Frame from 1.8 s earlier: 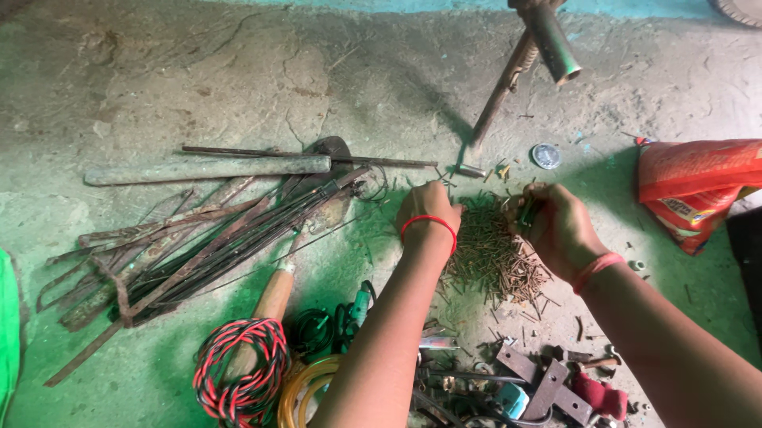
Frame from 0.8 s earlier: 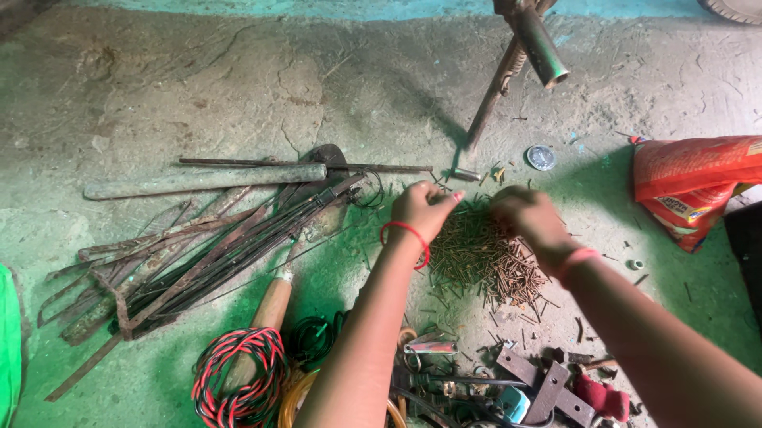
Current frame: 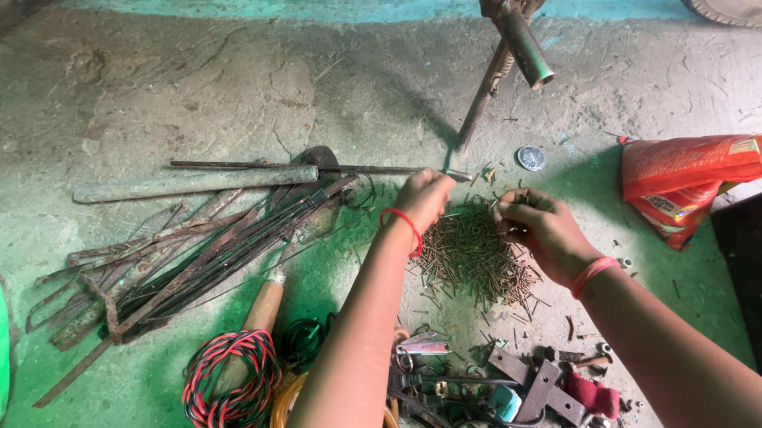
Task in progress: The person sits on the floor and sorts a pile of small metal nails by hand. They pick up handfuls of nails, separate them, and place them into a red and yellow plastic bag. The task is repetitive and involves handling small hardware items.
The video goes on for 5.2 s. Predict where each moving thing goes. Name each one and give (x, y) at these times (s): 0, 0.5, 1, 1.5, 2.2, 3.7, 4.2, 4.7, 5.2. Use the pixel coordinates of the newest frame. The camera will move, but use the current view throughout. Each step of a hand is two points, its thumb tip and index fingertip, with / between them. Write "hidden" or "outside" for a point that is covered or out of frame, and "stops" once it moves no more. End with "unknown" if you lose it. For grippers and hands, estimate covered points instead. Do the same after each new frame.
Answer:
red and yellow plastic bag: (676, 183) (676, 183) (676, 183) (676, 183) (676, 183) (676, 183) (659, 165) (644, 178) (636, 185)
handful of small rusty nails: (508, 222) (509, 220) (510, 218) (511, 231) (522, 236) (749, 219) outside outside (749, 190)
left hand: (452, 182)/(449, 189) (429, 181)/(414, 196) (444, 189)/(432, 183) (452, 174)/(454, 185) (533, 192)/(536, 215) outside/(735, 185) outside outside outside
right hand: (505, 205)/(503, 204) (459, 212)/(465, 205) (506, 195)/(500, 198) (507, 206)/(501, 198) (529, 207)/(501, 203) outside outside outside outside

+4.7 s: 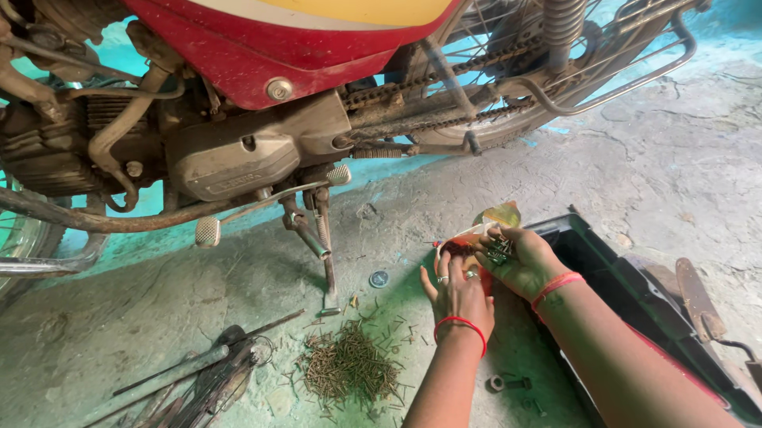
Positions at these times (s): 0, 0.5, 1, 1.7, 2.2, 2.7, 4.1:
red and yellow plastic bag: (472, 250) (472, 255) (476, 258) (477, 259) (478, 262) (492, 247) (492, 247)
handful of small rusty nails: (499, 248) (483, 256) (477, 250) hidden hidden hidden hidden
left hand: (490, 303)/(473, 270) (489, 305)/(480, 280) (482, 304)/(480, 278) (474, 309)/(477, 271) (462, 318)/(459, 268) (403, 351)/(389, 310) (301, 424)/(277, 391)
right hand: (503, 227)/(492, 231) (490, 234)/(480, 227) (493, 237)/(481, 236) (484, 223)/(481, 224) (487, 225)/(475, 226) (431, 258)/(424, 260) (302, 380)/(300, 373)

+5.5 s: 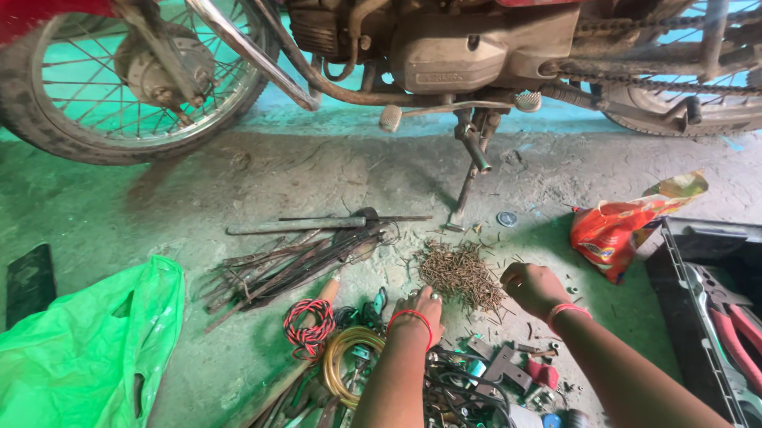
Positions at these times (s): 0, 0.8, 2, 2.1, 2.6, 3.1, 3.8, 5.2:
left hand: (441, 329)/(436, 304) (430, 326)/(416, 286) (430, 328)/(415, 289) (430, 326)/(414, 288) (430, 325)/(415, 287) (430, 298)/(426, 296) (420, 294)/(420, 295) (469, 302)/(460, 290)
right hand: (509, 288)/(504, 283) (468, 279)/(466, 279) (447, 283)/(449, 279) (449, 271)/(448, 270) (448, 281)/(448, 279) (446, 288)/(448, 290) (436, 287)/(437, 284) (489, 287)/(487, 286)

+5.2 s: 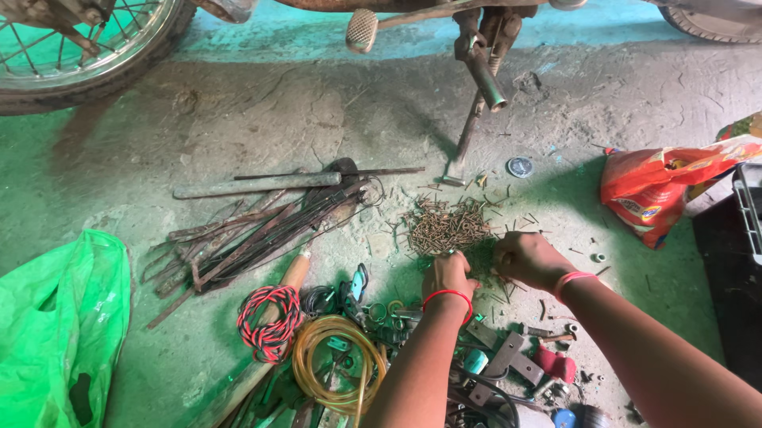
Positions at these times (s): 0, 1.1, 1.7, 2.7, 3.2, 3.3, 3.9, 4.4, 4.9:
handful of small rusty nails: hidden hidden hidden hidden (449, 252) (446, 250) (445, 253) (446, 251) (455, 222)
left hand: (475, 284)/(464, 270) (440, 246)/(451, 260) (435, 224)/(450, 218) (425, 239)/(445, 243) (432, 238)/(453, 237) (432, 239)/(449, 235) (429, 238)/(445, 240) (433, 235)/(446, 236) (437, 209)/(455, 211)
right hand: (501, 265)/(499, 263) (500, 233)/(497, 233) (436, 238)/(429, 236) (496, 246)/(500, 236) (462, 241)/(463, 235) (456, 242)/(452, 237) (485, 249)/(480, 217) (463, 235)/(461, 228) (473, 207)/(465, 213)

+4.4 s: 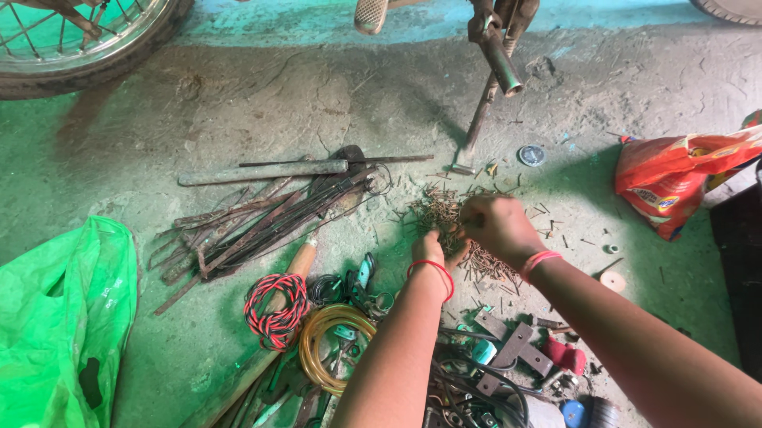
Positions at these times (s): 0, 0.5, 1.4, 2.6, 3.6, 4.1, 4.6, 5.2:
red and yellow plastic bag: (666, 178) (666, 178) (666, 178) (685, 179) (676, 179) (665, 172) stops
handful of small rusty nails: (450, 243) (460, 214) hidden outside (734, 157) hidden hidden hidden
left hand: (437, 227)/(450, 228) (442, 200)/(460, 202) (537, 181)/(530, 170) (726, 176)/(723, 155) (716, 215)/(702, 195) (623, 209)/(628, 178) (496, 264)/(488, 250) (469, 236)/(459, 225)
right hand: (468, 228)/(466, 220) (478, 199)/(470, 205) (497, 182)/(484, 180) outside outside/(761, 124) (735, 160)/(741, 143) (536, 258)/(537, 248) (498, 238)/(502, 219)

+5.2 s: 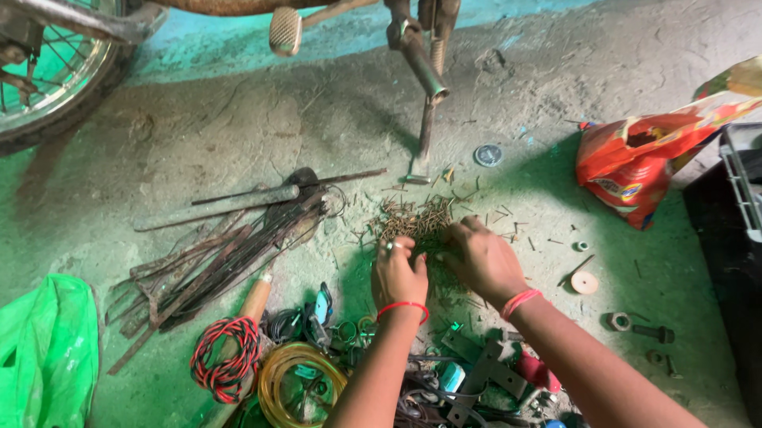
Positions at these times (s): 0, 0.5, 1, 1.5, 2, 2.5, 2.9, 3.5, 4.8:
left hand: (423, 257)/(411, 246) (422, 241)/(421, 235) (399, 227)/(395, 227) (403, 238)/(398, 240) (418, 249)/(409, 249) (392, 231)/(392, 240) (407, 256)/(400, 259) (418, 259)/(403, 259) (434, 264)/(417, 255)
right hand: (445, 259)/(448, 238) (446, 235)/(450, 230) (429, 249)/(430, 227) (438, 230)/(438, 224) (441, 246)/(443, 237) (438, 237)/(441, 238) (425, 262)/(422, 251) (448, 229)/(446, 232) (457, 228)/(456, 231)

